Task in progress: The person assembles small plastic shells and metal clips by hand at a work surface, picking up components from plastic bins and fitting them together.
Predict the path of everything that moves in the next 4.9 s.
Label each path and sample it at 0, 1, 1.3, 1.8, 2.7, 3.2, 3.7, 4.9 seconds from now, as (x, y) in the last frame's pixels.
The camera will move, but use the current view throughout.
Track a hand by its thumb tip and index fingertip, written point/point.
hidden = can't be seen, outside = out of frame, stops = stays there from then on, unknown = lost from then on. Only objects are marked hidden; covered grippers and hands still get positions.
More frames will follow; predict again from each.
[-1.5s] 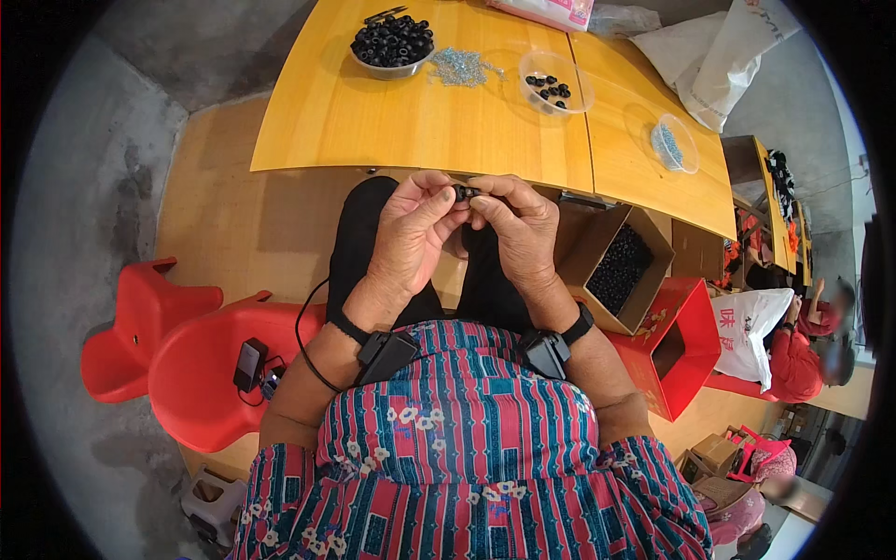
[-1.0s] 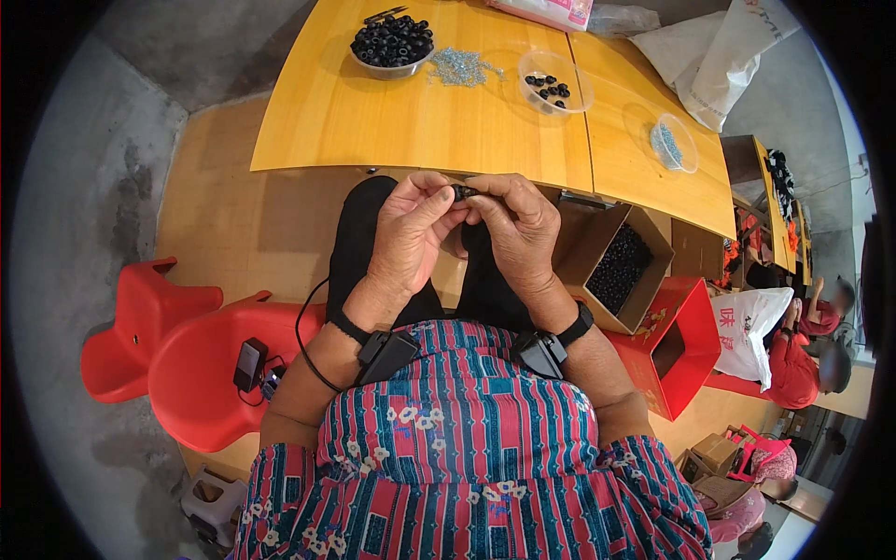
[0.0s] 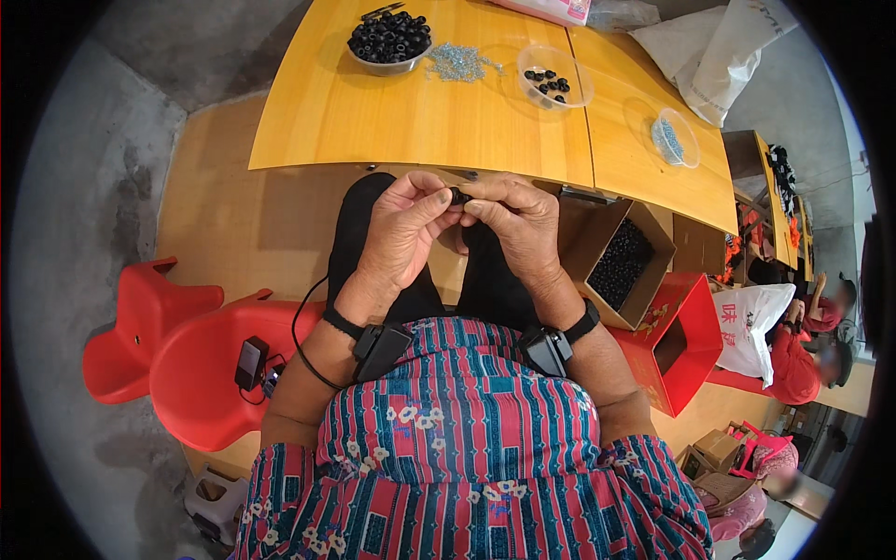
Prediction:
black round plastic shell: (455, 196) (462, 213) (469, 219) (465, 206) (466, 194) (478, 199) (493, 191) (475, 187)
left hand: (441, 191)/(440, 188) (450, 209)/(455, 178) (462, 215)/(469, 184) (454, 193)/(468, 188) (480, 213)/(477, 185) (489, 208)/(487, 187) (500, 195)/(501, 176) (459, 188)/(462, 166)
right hand: (469, 207)/(467, 193) (469, 227)/(452, 201) (472, 233)/(452, 213) (468, 217)/(455, 198) (473, 204)/(461, 189) (484, 212)/(474, 193) (499, 197)/(491, 185) (486, 195)/(481, 179)

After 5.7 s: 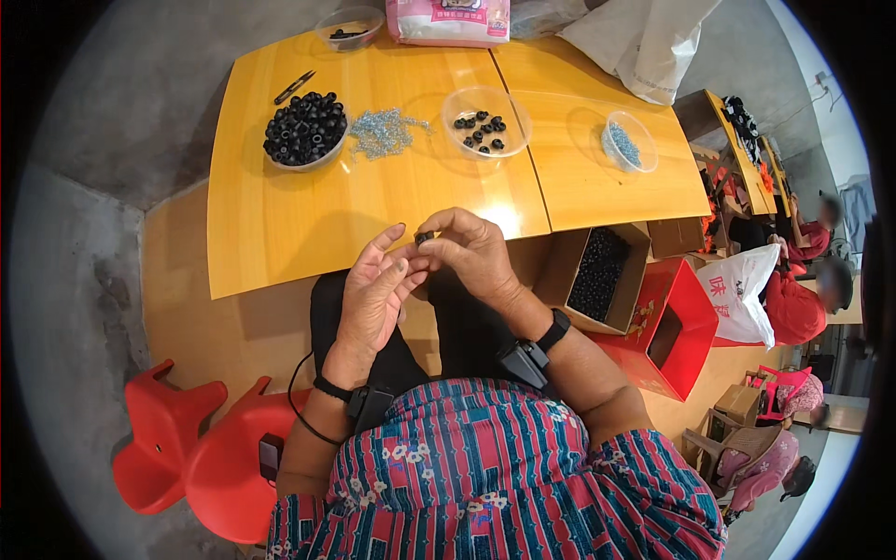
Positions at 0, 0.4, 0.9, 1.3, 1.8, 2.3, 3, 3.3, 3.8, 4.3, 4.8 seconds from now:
black round plastic shell: (424, 239) (485, 125) hidden hidden hidden hidden hidden hidden hidden hidden hidden
black round plastic shell: hidden hidden hidden hidden (355, 127) (368, 197) (392, 239) (394, 247) (384, 261) (377, 275) (383, 282)
left hand: (403, 260)/(404, 232) (383, 252)/(387, 225) (365, 275)/(381, 244) (366, 282)/(385, 247) (362, 281)/(385, 247) (346, 245)/(353, 219) (382, 243)/(394, 230) (380, 247)/(398, 237) (370, 259)/(388, 252) (360, 272)/(382, 268) (366, 280)/(390, 279)
right hand: (424, 247)/(423, 235) (486, 132)/(487, 127) (398, 142)/(400, 133) (357, 136)/(363, 119) (358, 136)/(365, 123) (371, 203)/(369, 194) (402, 248)/(399, 233) (404, 256)/(398, 236) (389, 268)/(387, 250) (393, 204)/(385, 183) (393, 207)/(387, 190)

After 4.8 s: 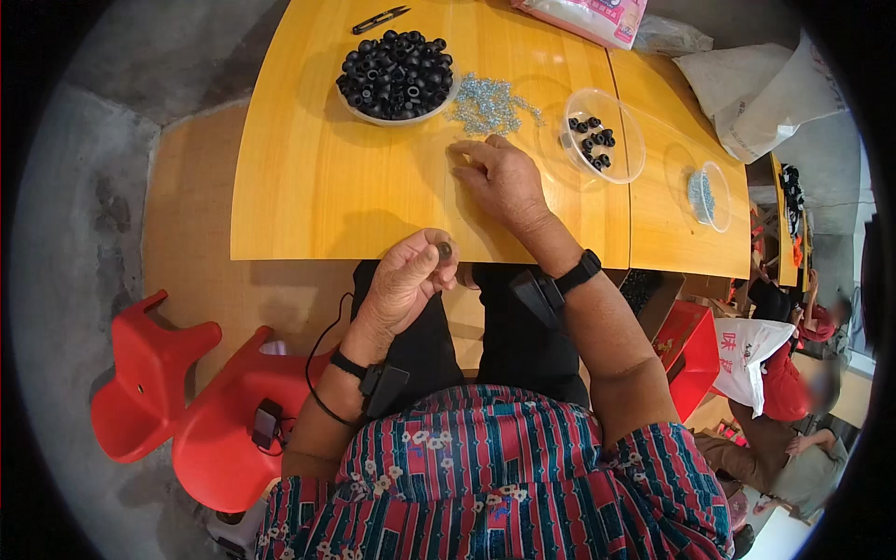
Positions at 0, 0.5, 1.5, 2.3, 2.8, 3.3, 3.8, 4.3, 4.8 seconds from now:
black round plastic shell: (444, 251) (446, 249) (442, 194) (454, 202) (454, 227) (473, 241) stops
small metal spring: hidden (459, 142) (463, 200) (471, 221) (477, 238) (488, 238) (481, 239) stops
left hand: (428, 245)/(451, 249) (432, 244)/(453, 247) (431, 195)/(442, 193) (448, 208)/(451, 196) (448, 229)/(457, 220) (461, 244)/(468, 232) (460, 243)/(465, 229) (462, 241)/(466, 230) (455, 235)/(469, 231)
right hand: (465, 170)/(462, 150) (461, 153)/(469, 143) (475, 207)/(483, 198) (466, 235)/(472, 224) (481, 246)/(479, 234) (494, 247)/(490, 232) (487, 248)/(488, 236) (481, 255)/(489, 241) (488, 247)/(485, 235)

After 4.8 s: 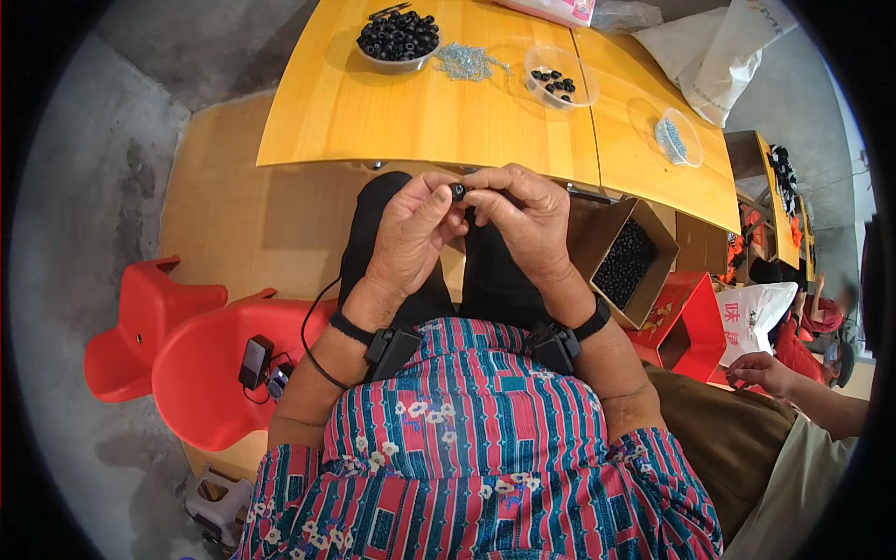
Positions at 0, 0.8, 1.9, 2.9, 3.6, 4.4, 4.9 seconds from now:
black round plastic shell: (456, 192) (434, 195) (436, 216) (434, 177) (446, 181) stops
small metal spring: (461, 192) (437, 195) (439, 215) (437, 177) hidden hidden (444, 180)
small black plastic insert: hidden hidden hidden (493, 146) (467, 174) (463, 176) (480, 163)
left hand: (440, 187)/(454, 187) (418, 192)/(432, 193) (422, 214)/(433, 213) (415, 173)/(430, 169) (427, 175)/(444, 174) stops
right hand: (472, 198)/(469, 186) (474, 100)/(473, 94) (410, 72)/(416, 63) (510, 145)/(488, 133) (479, 178)/(459, 154) (467, 182)/(464, 166) (487, 167)/(470, 156)

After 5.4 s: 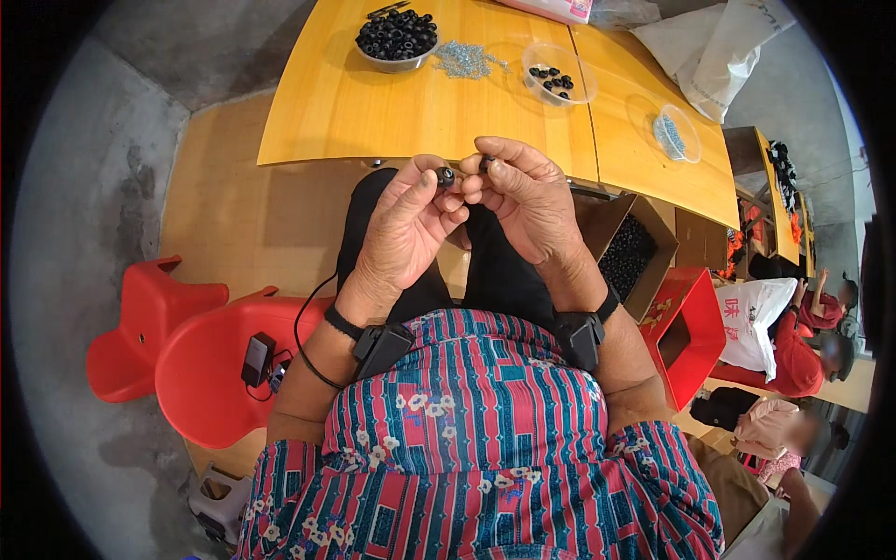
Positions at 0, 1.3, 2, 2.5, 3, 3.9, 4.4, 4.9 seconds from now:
small black plastic insert: (486, 164) (465, 178) (468, 180) (468, 176) (467, 177) (466, 177) stops
right hand: (497, 163)/(481, 143) (474, 180)/(466, 164) stops

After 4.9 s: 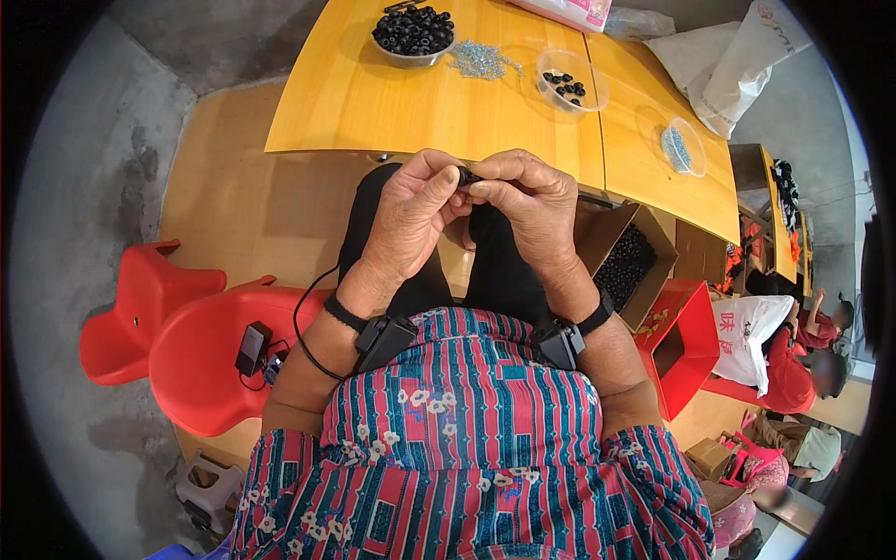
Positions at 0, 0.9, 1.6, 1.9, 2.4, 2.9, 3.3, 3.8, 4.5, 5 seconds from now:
left hand: (448, 170)/(458, 174) (450, 173)/(459, 163) (456, 175)/(466, 152) (483, 194)/(479, 147) (485, 194)/(481, 151) (477, 188)/(481, 157) (468, 171)/(478, 152) (440, 162)/(458, 147) (448, 165)/(461, 147) (452, 169)/(455, 141)
right hand: (478, 187)/(478, 172) (478, 184)/(468, 156) (477, 190)/(461, 180) (477, 189)/(470, 175) (477, 191)/(471, 173) (474, 191)/(465, 175) (477, 182)/(470, 173) (473, 182)/(462, 163) stops

